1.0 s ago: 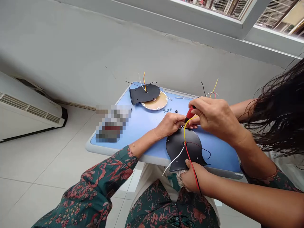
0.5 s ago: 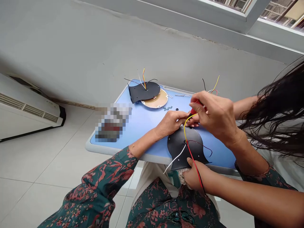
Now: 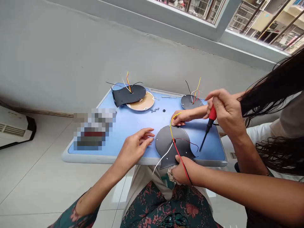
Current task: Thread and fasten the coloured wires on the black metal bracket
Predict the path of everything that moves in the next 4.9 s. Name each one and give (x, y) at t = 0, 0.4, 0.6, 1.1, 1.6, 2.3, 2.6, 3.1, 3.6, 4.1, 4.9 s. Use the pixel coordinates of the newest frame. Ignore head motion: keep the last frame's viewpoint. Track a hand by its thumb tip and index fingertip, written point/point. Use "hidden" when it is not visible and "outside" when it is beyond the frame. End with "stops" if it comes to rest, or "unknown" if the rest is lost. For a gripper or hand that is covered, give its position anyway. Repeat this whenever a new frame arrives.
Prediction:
black metal bracket with coloured wires: (173, 144) (173, 144) (174, 145) (178, 142) (170, 150) (175, 147) stops
red-handled screwdriver: (210, 122) (208, 142) (219, 143) (211, 161) (207, 170) (207, 167) (203, 169) (201, 170) (199, 170) (202, 173) (212, 125)
left hand: (153, 137)/(155, 130) (154, 152)/(153, 138) (155, 153)/(153, 139) (158, 159)/(153, 141) (156, 163)/(154, 147) (155, 158)/(154, 140) (156, 159)/(153, 142) (155, 160)/(154, 143) (163, 164)/(158, 144) (157, 161)/(159, 143) (157, 158)/(161, 145)
right hand: (204, 104)/(198, 106) (201, 125)/(201, 127) (197, 129)/(197, 132) (187, 144)/(195, 149) (186, 152)/(193, 159) (187, 163)/(189, 151) (186, 162)/(191, 145) (186, 163)/(190, 143) (185, 163)/(189, 143) (185, 165)/(190, 146) (170, 106)/(168, 110)

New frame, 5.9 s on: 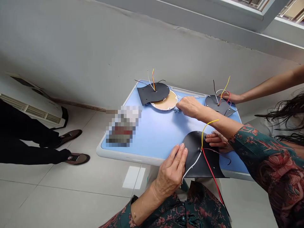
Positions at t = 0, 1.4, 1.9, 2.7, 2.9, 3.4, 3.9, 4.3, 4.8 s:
red-handled screwdriver: (209, 113) (213, 141) (207, 143) (209, 142) (209, 141) (210, 141) (210, 121) (205, 131) (201, 132)
left hand: (182, 163)/(187, 151) (182, 162)/(186, 149) (181, 162)/(186, 150) (181, 142)/(186, 142) stops
right hand: (183, 109)/(181, 111) (185, 142)/(183, 141) (185, 142)/(183, 142) (185, 142)/(183, 139) (183, 144)/(183, 139) (184, 143)/(183, 139) (198, 99)/(200, 106) (204, 105)/(185, 109) (210, 102)/(192, 115)

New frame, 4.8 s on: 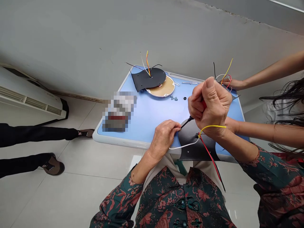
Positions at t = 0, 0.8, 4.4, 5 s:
left hand: (179, 126)/(181, 129) (183, 124)/(183, 128) stops
right hand: (205, 77)/(186, 97) (189, 82)/(179, 102) unknown

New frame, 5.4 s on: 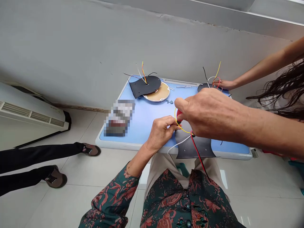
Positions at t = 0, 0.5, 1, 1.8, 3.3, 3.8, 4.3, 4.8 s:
red-handled screwdriver: (180, 116) (189, 114) (186, 117) (183, 119) hidden hidden hidden (251, 173)
small silver screw: hidden hidden hidden hidden hidden hidden (179, 137) (172, 155)
left hand: (179, 122)/(178, 129) (181, 123)/(185, 128) (179, 124)/(182, 131) (176, 124)/(176, 130) (175, 100)/(173, 97) (174, 100)/(174, 100) (177, 135)/(178, 138) (170, 158)/(171, 158)
right hand: (188, 115)/(187, 115) (193, 111)/(190, 111) (190, 109)/(194, 116) (177, 111)/(182, 116) unknown

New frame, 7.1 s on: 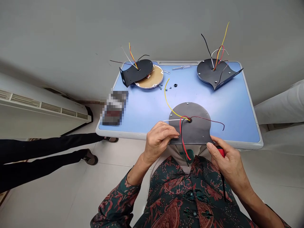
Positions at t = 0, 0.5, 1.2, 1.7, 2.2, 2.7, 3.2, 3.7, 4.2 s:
black metal bracket with coloured wires: (190, 123) (189, 123) (189, 122) (187, 111) (187, 112) (186, 111) (181, 111) (187, 114) (188, 113)
red-handled screwdriver: (222, 165) (221, 164) (222, 168) (227, 144) (227, 107) (202, 113) (186, 111) (189, 109) (185, 109)
left hand: (176, 132)/(180, 136) (176, 133)/(182, 137) (177, 134)/(182, 137) (182, 124)/(185, 126) (181, 124)/(186, 126) (181, 124)/(186, 126) (182, 123)/(185, 125) (186, 120)/(186, 125) (186, 121)/(187, 123)
right hand: (208, 143)/(206, 139) (207, 143)/(205, 139) (207, 139)/(204, 136) (213, 117)/(211, 111) (271, 65)/(255, 70) (216, 99)/(204, 94) (187, 92)/(176, 101) (183, 105)/(176, 105) (182, 98)/(194, 103)

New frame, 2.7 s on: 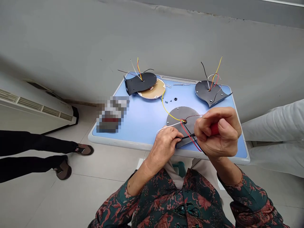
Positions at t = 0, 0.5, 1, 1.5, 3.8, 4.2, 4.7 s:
red-handled screwdriver: (205, 132) (192, 129) (192, 125) (187, 125) (189, 131) (195, 130) hidden
left hand: (179, 136)/(184, 139) (180, 135)/(183, 138) (185, 133)/(184, 138) (184, 134)/(185, 136) (179, 134)/(185, 132) (179, 134)/(186, 133) (177, 133)/(182, 133)
right hand: (216, 121)/(209, 118) (194, 113)/(184, 119) (187, 121)/(180, 121) (186, 115)/(195, 120) (192, 132)/(194, 134) (185, 130)/(193, 136) unknown

